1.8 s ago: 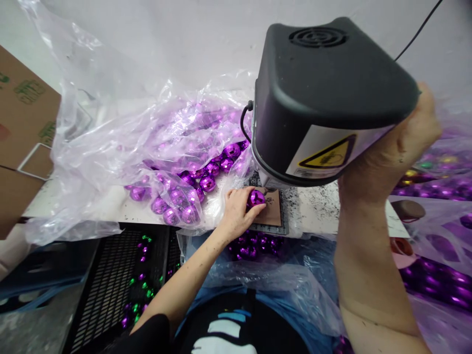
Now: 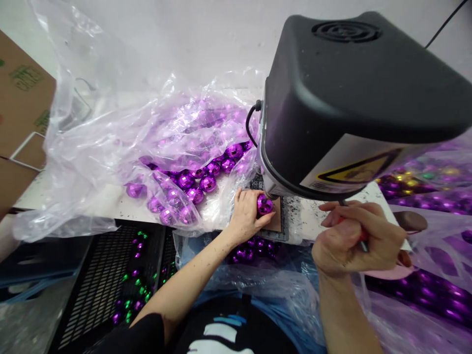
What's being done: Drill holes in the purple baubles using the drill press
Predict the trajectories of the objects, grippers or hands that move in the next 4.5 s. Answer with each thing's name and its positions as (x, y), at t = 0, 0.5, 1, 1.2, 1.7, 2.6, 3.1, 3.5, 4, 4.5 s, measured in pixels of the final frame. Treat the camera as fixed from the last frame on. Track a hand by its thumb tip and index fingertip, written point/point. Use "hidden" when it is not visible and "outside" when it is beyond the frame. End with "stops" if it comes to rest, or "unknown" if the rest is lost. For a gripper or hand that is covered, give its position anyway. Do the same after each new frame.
shiny purple bauble: (195, 196) (195, 196) (195, 196) (195, 196) (195, 193) (250, 201) (264, 204) stops
drill press lever with red grip: (361, 234) (347, 229) (404, 177) (444, 141) (442, 141) (436, 123) (437, 122) (439, 124) (377, 229) (369, 230)
left hand: (271, 211)/(266, 195) (272, 211)/(266, 195) (273, 211)/(265, 197) (270, 224)/(265, 204) (223, 198)/(220, 189) (255, 205)/(251, 190) (266, 213)/(267, 195) (273, 210)/(267, 196) stops

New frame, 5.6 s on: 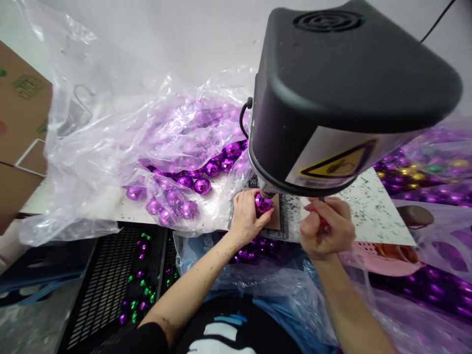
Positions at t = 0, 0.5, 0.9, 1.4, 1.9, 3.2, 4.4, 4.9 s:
shiny purple bauble: (263, 202) (255, 210) hidden hidden hidden hidden hidden hidden
shiny purple bauble: (202, 185) (202, 185) (202, 185) (209, 180) (246, 201) (264, 203) stops
drill press lever with red grip: (322, 222) hidden hidden hidden (431, 111) (379, 215) (341, 221) (380, 182)
left hand: (269, 207)/(263, 194) (266, 220)/(256, 201) (244, 245)/(240, 216) (216, 190)/(209, 173) (254, 207)/(248, 188) (269, 207)/(264, 196) stops

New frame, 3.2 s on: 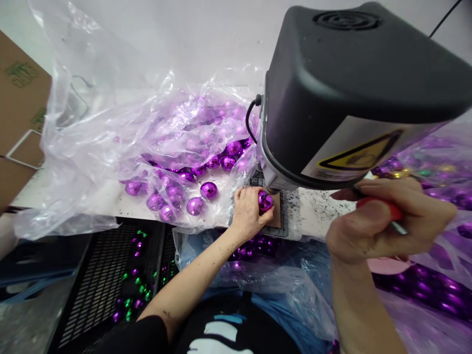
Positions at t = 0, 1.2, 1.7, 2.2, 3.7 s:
shiny purple bauble: (209, 190) (209, 190) (209, 190) (209, 190) (264, 200)
drill press lever with red grip: (383, 209) (345, 216) (385, 179) (451, 115) hidden
left hand: (269, 205)/(265, 194) (270, 205)/(265, 193) (270, 205)/(265, 193) (250, 233)/(246, 206) (271, 210)/(265, 190)
right hand: (368, 198)/(356, 189) (344, 215)/(332, 201) unknown

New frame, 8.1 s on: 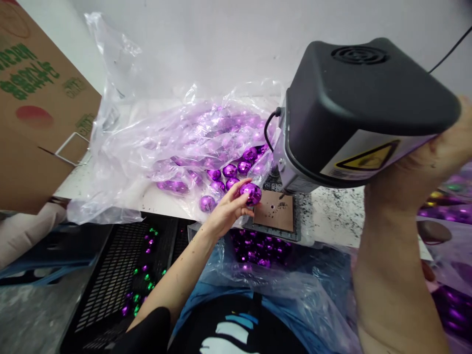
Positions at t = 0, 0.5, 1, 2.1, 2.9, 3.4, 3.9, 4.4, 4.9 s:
shiny purple bauble: (250, 194) (263, 198) (277, 204) (278, 204) (278, 204) (278, 204) (267, 244) hidden hidden
shiny purple bauble: (232, 184) (232, 184) (232, 184) (232, 184) (232, 184) (232, 184) (232, 184) (236, 182) (247, 193)
drill press lever with red grip: hidden (440, 126) (440, 130) (378, 218) (361, 219) (419, 168) hidden hidden hidden
left hand: (253, 195)/(253, 180) (272, 196)/(267, 195) (281, 210)/(278, 193) (283, 211)/(278, 195) (284, 211)/(278, 194) (285, 212)/(279, 195) (264, 256)/(277, 239) (235, 188)/(239, 175) (239, 177)/(253, 184)
right hand: (439, 91)/(397, 130) (455, 93)/(400, 134) (453, 94)/(391, 131) (360, 206)/(352, 207) (352, 214)/(340, 207) (454, 165)/(387, 167) (439, 104)/(403, 137) (434, 99)/(389, 132) (443, 101)/(404, 136)

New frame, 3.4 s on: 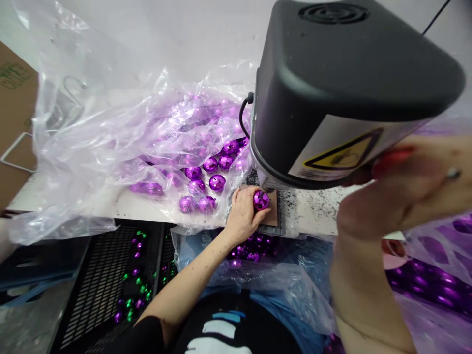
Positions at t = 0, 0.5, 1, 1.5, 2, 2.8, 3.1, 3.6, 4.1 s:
shiny purple bauble: (261, 201) (251, 242) hidden hidden hidden hidden hidden hidden hidden
shiny purple bauble: (217, 183) (217, 183) (218, 180) (225, 194) (232, 210) (246, 194) (247, 192) (260, 202) (261, 200)
drill press lever with red grip: (398, 161) hidden hidden hidden (419, 110) (421, 111) (423, 106) (426, 102) hidden
left hand: (268, 208)/(262, 191) (249, 255)/(260, 237) (218, 186)/(221, 172) (214, 177)/(231, 183) (223, 201)/(239, 199) (253, 194)/(248, 184) (250, 191)/(248, 184) (263, 209)/(262, 191) (269, 204)/(263, 192)
right hand: (440, 159)/(365, 159) (423, 81)/(381, 124) (417, 75)/(367, 119) (429, 77)/(382, 123) (435, 79)/(380, 121) (433, 74)/(373, 120) (445, 70)/(379, 120) (434, 74)/(377, 122) unknown

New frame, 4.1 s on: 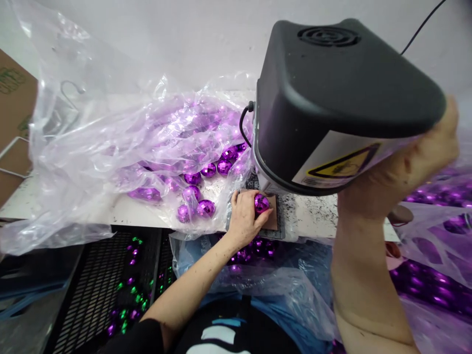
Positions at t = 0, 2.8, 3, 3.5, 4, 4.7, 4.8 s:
shiny purple bauble: (206, 208) (207, 207) (209, 198) (235, 213) (255, 206) stops
left hand: (268, 208)/(262, 196) (207, 211)/(209, 194) (211, 203)/(213, 185) (233, 204)/(239, 196) (261, 212)/(257, 194) (268, 213)/(258, 193) (268, 214)/(260, 194)

